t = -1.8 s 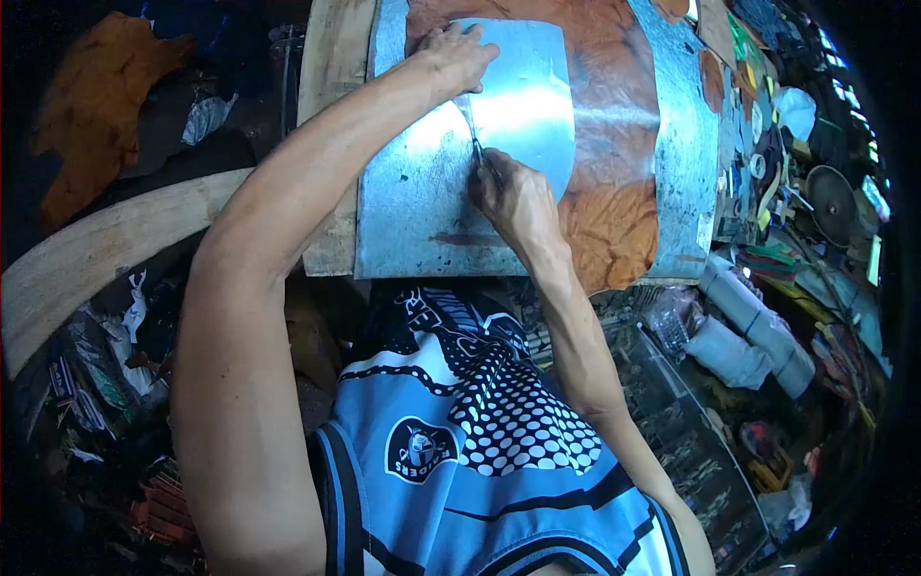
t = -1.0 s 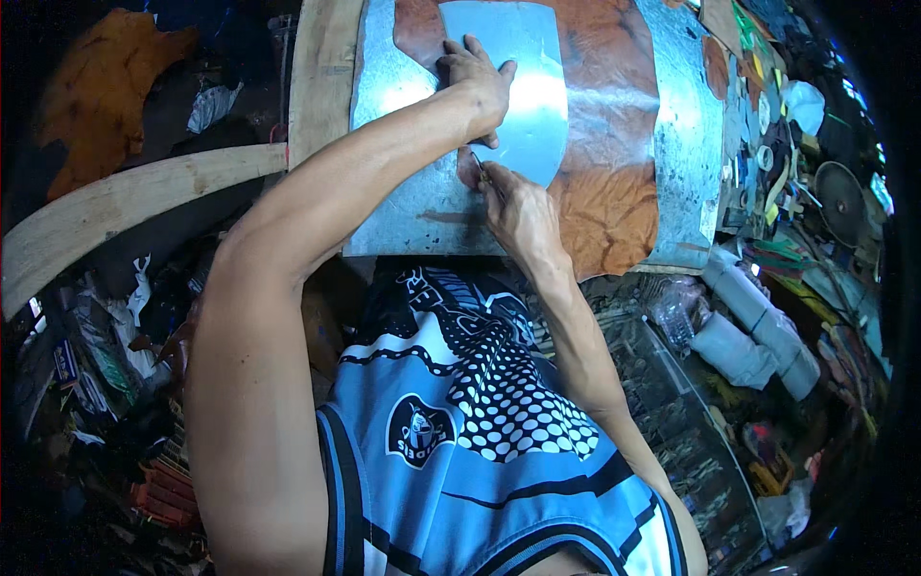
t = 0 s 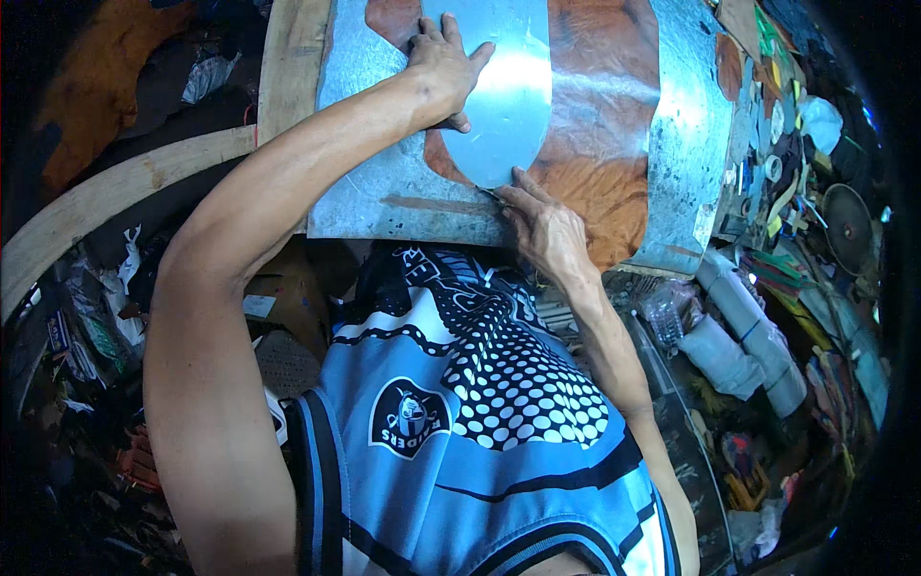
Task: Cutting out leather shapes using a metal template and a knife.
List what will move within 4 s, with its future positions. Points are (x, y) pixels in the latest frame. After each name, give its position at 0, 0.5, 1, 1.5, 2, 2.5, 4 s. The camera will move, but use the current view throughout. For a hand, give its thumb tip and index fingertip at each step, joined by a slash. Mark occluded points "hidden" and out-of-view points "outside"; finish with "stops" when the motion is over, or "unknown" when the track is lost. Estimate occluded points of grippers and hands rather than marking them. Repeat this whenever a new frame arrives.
metal-handled knife: (497, 197) (508, 192) (531, 179) (558, 48) outside outside (568, 2)
left hand: (456, 121)/(487, 40) (453, 126)/(485, 43) (453, 127)/(487, 43) (458, 116)/(478, 46) (458, 104)/(466, 28) (451, 104)/(460, 27) (448, 116)/(461, 33)
right hand: (516, 211)/(506, 191) (529, 205)/(517, 186) (555, 188)/(535, 173) (569, 55)/(557, 39) outside outside (574, 6)/outside

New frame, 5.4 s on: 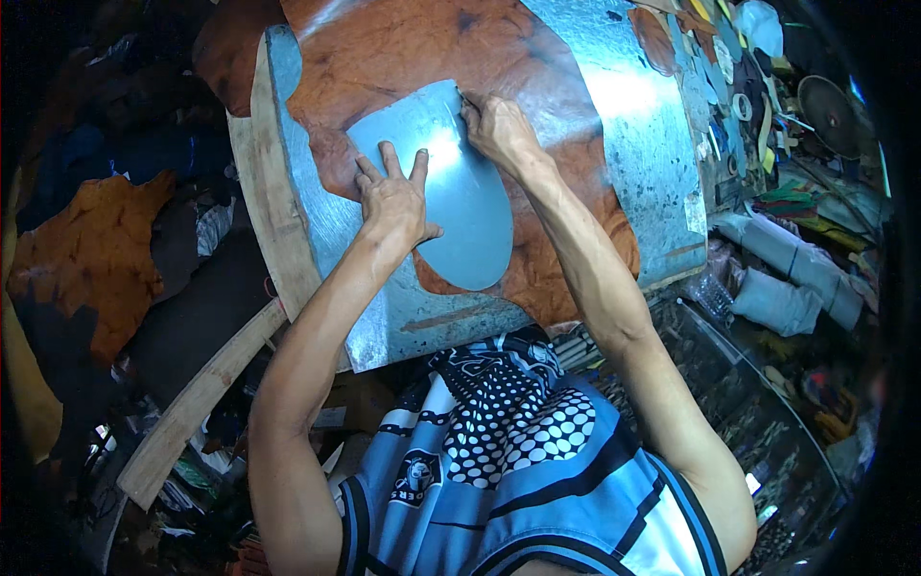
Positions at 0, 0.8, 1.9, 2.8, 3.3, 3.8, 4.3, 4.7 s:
rounded metal template: (446, 184) (446, 184) (446, 184) (434, 166) (574, 129) (575, 129) (560, 127) (564, 123)
metal-handled knife: (465, 101) (516, 257) (482, 329) (519, 246) (606, 219) (607, 218) (598, 219) (598, 213)
rounded brown leather cutout: hidden hidden hidden hidden (458, 194) (468, 198) (423, 204) (442, 191)
left hand: (435, 233)/(420, 151) (428, 229)/(417, 147) (430, 225)/(417, 147) (454, 272)/(424, 219) (382, 220)/(360, 209) (417, 216)/(409, 211) (409, 238)/(391, 220) (424, 230)/(399, 226)
right hand: (470, 109)/(468, 96) (517, 261)/(521, 242) (486, 306)/(488, 303) (503, 223)/(504, 227) (598, 185)/(599, 184) (593, 184)/(590, 181) stops

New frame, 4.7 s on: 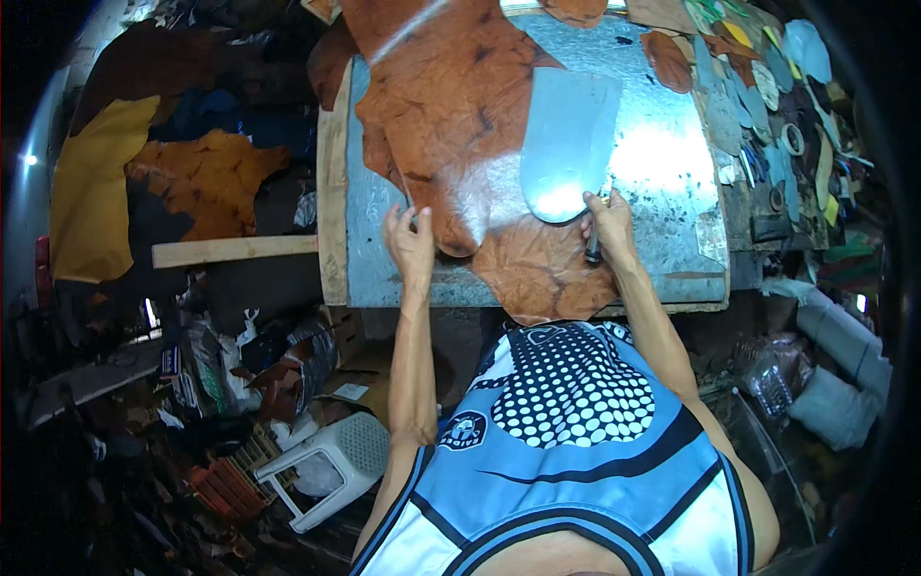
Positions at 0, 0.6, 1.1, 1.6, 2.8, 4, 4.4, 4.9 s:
rounded metal template: (568, 141) (560, 145) (555, 149) (553, 147) (556, 144) (573, 135) (517, 140) (598, 158)
metal-handled knife: (596, 230) (586, 224) (584, 229) (584, 228) (580, 222) (613, 224) (589, 206) (654, 267)
rounded brown leather cutout: (443, 184) (410, 140) outside outside outside (707, 166) stops
stack of brown leather cutouts: (576, 10) (576, 10) (576, 10) (576, 10) outside (639, 135) stops
left hand: (418, 209)/(408, 207) (364, 129)/(364, 112) outside (537, 5)/outside outside (588, 239)/(560, 185) (531, 211)/(525, 190) (549, 197)/(545, 177)
right hand: (587, 195)/(589, 196) (577, 207)/(596, 180) (576, 212)/(594, 187) (572, 225)/(592, 198) (571, 218)/(591, 191) (603, 195)/(607, 175) (575, 199)/(575, 186) (652, 216)/(658, 205)

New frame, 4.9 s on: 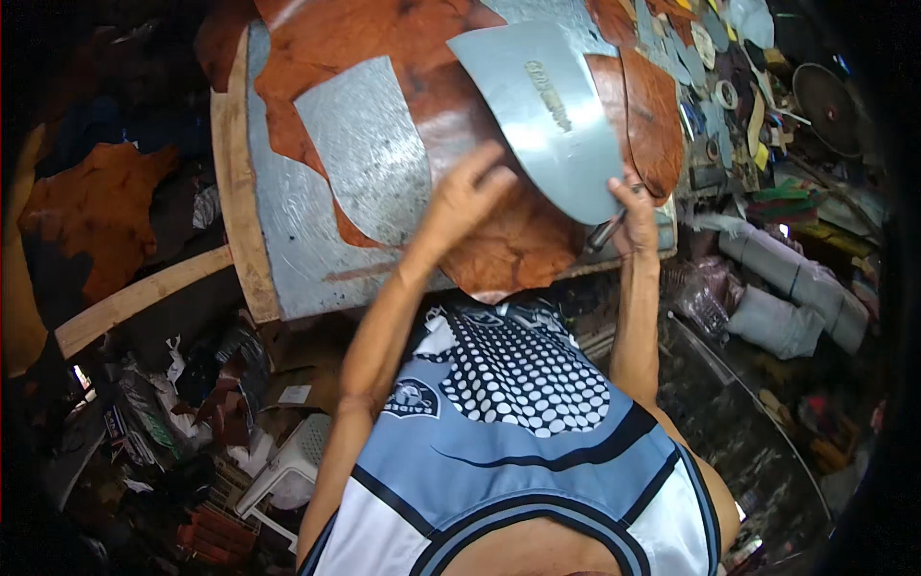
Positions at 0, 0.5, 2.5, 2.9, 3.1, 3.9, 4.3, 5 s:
rounded metal template: (544, 118) (664, 115) (500, 134) (421, 159) (401, 169) (395, 181) stops
metal-handled knife: (610, 228) (658, 240) hidden hidden hidden hidden hidden hidden
large brown leather hide: (453, 122) (460, 122) (426, 148) (477, 113) stops
left hand: (489, 168)/(477, 143) (411, 127)/(409, 127) (417, 296)/(406, 277) (392, 240)/(378, 221) (409, 204)/(380, 166) (396, 220)/(368, 181) stops
right hand: (606, 175)/(605, 161) (681, 207)/(681, 187) outside (487, 140)/(496, 109) (484, 210)/(500, 160) (492, 225)/(500, 180) (490, 224)/(502, 179) (495, 211)/(497, 175)

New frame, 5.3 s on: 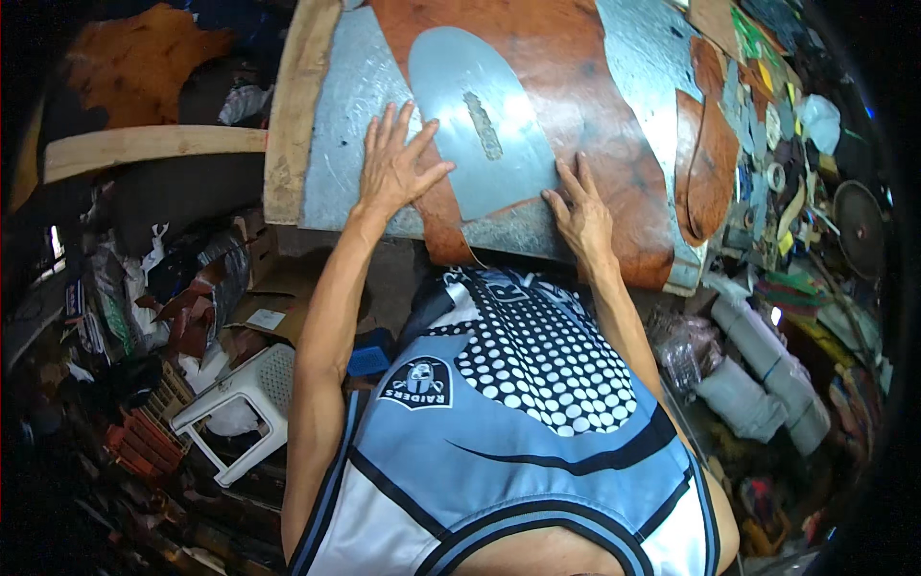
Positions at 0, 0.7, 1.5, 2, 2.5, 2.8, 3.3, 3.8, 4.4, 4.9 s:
rounded metal template: (479, 124) (478, 125) (570, 129) stops
metal-handled knife: hidden hidden (565, 260) (517, 103) (512, 102) (510, 104) (518, 137) (539, 195) (546, 241) (603, 304)
brown leather scrap strip: hidden hidden hidden (520, 200) (520, 200) (520, 200) (520, 200) (520, 200) (520, 205) (577, 254)
left hand: (449, 165)/(434, 121) (443, 166)/(426, 120) (455, 157)/(450, 124) (569, 83)/(544, 93) (564, 121)/(569, 109) (579, 125)/(568, 110) (523, 139)/(526, 124) unknown
right hand: (550, 192)/(562, 162) (546, 190)/(556, 160) (566, 251)/(559, 239) (512, 127)/(506, 108) (510, 113)/(507, 99) (510, 118)/(506, 104) (525, 147)/(524, 136) (546, 203)/(545, 194) (535, 244)/(539, 246) (594, 304)/(597, 305)

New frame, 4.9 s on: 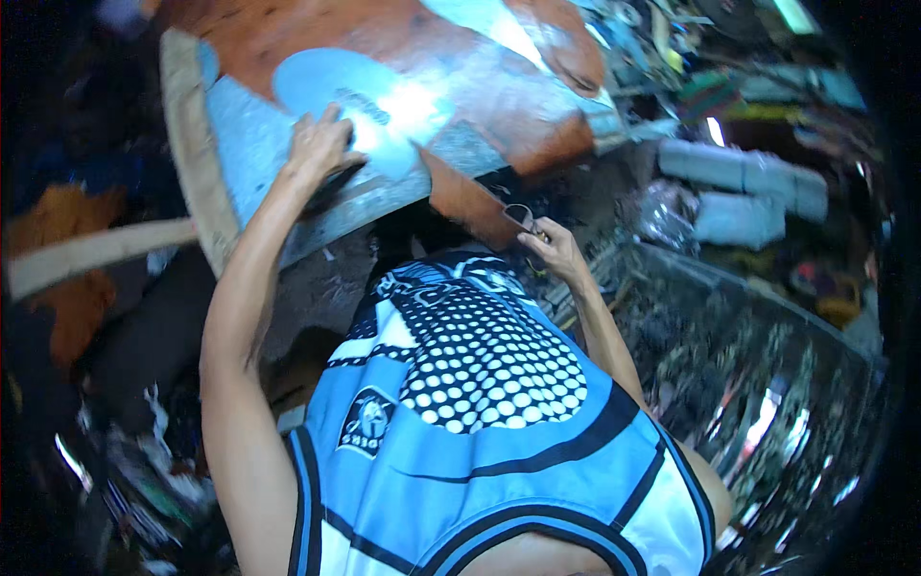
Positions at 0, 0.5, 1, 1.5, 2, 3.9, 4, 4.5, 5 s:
metal-handled knife: (534, 230) (605, 281) (591, 272) (456, 69) (248, 136) (255, 95) (258, 86) (276, 61) (298, 54)
brown leather scrap strip: (472, 204) (564, 242) hidden hidden hidden hidden hidden hidden hidden
left hand: (359, 159)/(343, 137) (351, 158)/(337, 132) (358, 160)/(340, 129) (357, 186)/(331, 132) (345, 174)/(321, 140) (362, 210)/(354, 176) (369, 225)/(354, 175) (362, 223)/(356, 179) (362, 221)/(358, 179)
right hand: (524, 237)/(530, 236) (623, 258)/(611, 256) (611, 238)/(599, 242) (456, 76)/(432, 54) (252, 116)/(241, 132) (264, 77)/(256, 89) (267, 73)/(259, 82) (285, 52)/(274, 61) (306, 50)/(301, 50)

